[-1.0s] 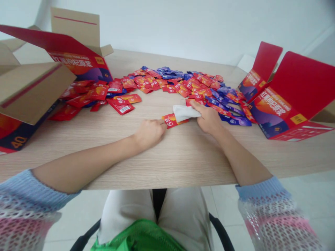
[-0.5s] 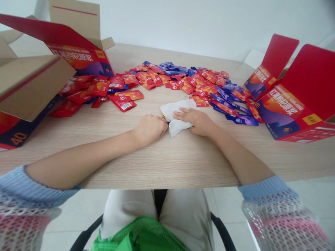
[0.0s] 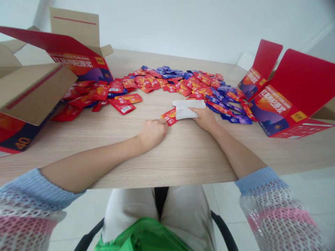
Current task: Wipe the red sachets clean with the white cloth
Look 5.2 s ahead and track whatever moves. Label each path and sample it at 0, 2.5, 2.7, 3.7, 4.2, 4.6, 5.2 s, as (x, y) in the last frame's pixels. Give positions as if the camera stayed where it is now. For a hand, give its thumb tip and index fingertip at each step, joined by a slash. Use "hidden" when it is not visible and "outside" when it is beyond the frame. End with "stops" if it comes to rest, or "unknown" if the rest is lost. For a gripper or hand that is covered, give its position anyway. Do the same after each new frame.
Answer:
white cloth: (187, 108) (167, 130) (171, 125) (176, 121) (179, 113) (169, 133) (180, 117)
red sachet: (173, 116) hidden hidden (160, 130) (164, 129) (162, 127) (163, 131)
right hand: (191, 116)/(187, 109) (173, 143)/(156, 130) (176, 138)/(162, 125) (178, 135)/(164, 125) (184, 121)/(178, 109) (178, 142)/(159, 133) (182, 126)/(175, 116)

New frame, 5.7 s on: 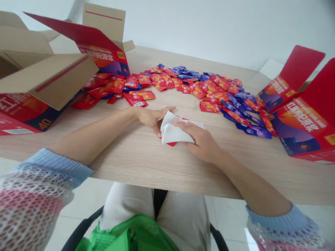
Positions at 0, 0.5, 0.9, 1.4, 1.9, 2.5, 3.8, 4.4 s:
white cloth: (176, 130) (184, 123) (197, 112) (178, 135) (188, 119) (175, 141) (182, 136) (201, 120)
red sachet: (172, 139) (173, 134) (176, 132) (179, 133) (179, 134) (181, 125) (173, 141) (177, 135)
left hand: (160, 139)/(179, 108) (162, 140)/(175, 104) (164, 141)/(174, 105) (165, 141)/(174, 105) (166, 143)/(175, 109) (162, 144)/(180, 121) stops
right hand: (185, 140)/(173, 123) (189, 131)/(181, 120) (203, 120)/(199, 104) (187, 143)/(172, 133) (196, 124)/(189, 116) (187, 145)/(173, 139) (192, 135)/(181, 131) (209, 120)/(199, 113)

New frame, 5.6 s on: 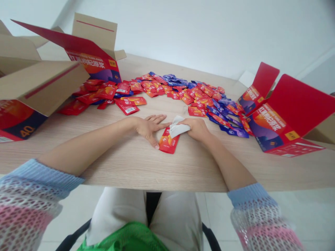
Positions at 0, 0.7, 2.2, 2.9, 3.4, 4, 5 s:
white cloth: (179, 128) (169, 142) (187, 124) (176, 138) (187, 123) (173, 141) (230, 126)
red sachet: (170, 139) (167, 137) (174, 139) (176, 141) (177, 135) (177, 132) (176, 138)
left hand: (155, 150)/(171, 123) (154, 150)/(170, 124) (162, 146)/(169, 119) (162, 146)/(169, 120) (161, 144)/(169, 120) (164, 148)/(169, 120) (164, 149)/(174, 129)
right hand: (186, 129)/(177, 125) (172, 143)/(164, 141) (193, 127)/(185, 121) (181, 138)/(171, 133) (195, 126)/(187, 119) (182, 142)/(170, 139) (207, 125)/(206, 126)

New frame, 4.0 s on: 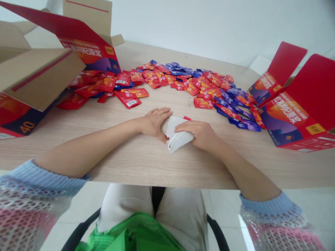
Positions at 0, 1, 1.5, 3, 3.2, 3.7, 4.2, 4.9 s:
white cloth: (178, 135) (243, 119) (208, 114) (189, 123) (181, 128) (212, 108) (187, 125) (184, 132)
red sachet: (182, 125) (181, 132) (181, 132) (176, 137) (175, 144) (178, 133) (174, 136) (173, 139)
left hand: (168, 143)/(173, 113) (168, 143)/(178, 122) (169, 145)/(178, 123) (167, 145)/(173, 125) (164, 142)/(172, 124) (167, 144)/(176, 122) (168, 144)/(176, 124) (165, 143)/(174, 121)
right hand: (187, 136)/(175, 133) (217, 118)/(215, 119) (212, 112)/(211, 108) (189, 132)/(181, 117) (183, 144)/(168, 126) (227, 105)/(221, 100) (192, 135)/(181, 120) (193, 139)/(182, 130)

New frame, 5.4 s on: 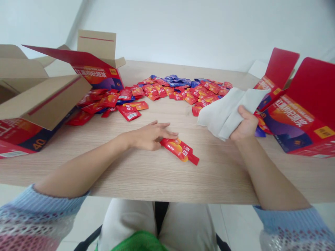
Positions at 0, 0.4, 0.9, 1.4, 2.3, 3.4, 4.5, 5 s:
white cloth: (228, 112) (222, 119) (207, 120) (178, 135) (172, 135) (174, 135) (182, 129) (181, 136)
red sachet: (180, 150) (188, 136) (175, 129) hidden hidden hidden (168, 128) (166, 133)
left hand: (159, 145)/(180, 139) (175, 136)/(185, 128) (169, 127)/(172, 118) (170, 123)/(171, 116) unknown
right hand: (239, 106)/(238, 100) (226, 113)/(227, 110) (213, 116)/(213, 112) (166, 156)/(164, 131) (173, 153)/(165, 134) (185, 144)/(167, 134) (198, 140)/(179, 126) (203, 146)/(177, 145)

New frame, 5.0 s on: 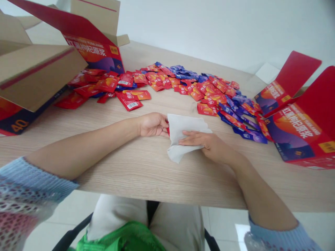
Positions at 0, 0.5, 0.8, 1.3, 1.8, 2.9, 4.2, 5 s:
white cloth: (184, 135) (207, 121) (186, 132) (196, 125) (192, 124) (210, 118) (185, 130) (212, 122)
red sachet: (169, 130) (180, 128) (176, 134) (181, 130) (181, 133) (180, 130) (175, 136) (183, 131)
right hand: (206, 147)/(180, 144) (221, 127)/(207, 114) (184, 143)/(180, 130) (203, 129)/(196, 122) (197, 129)/(192, 122) (219, 129)/(206, 122) (189, 141)/(178, 133) (213, 128)/(206, 121)

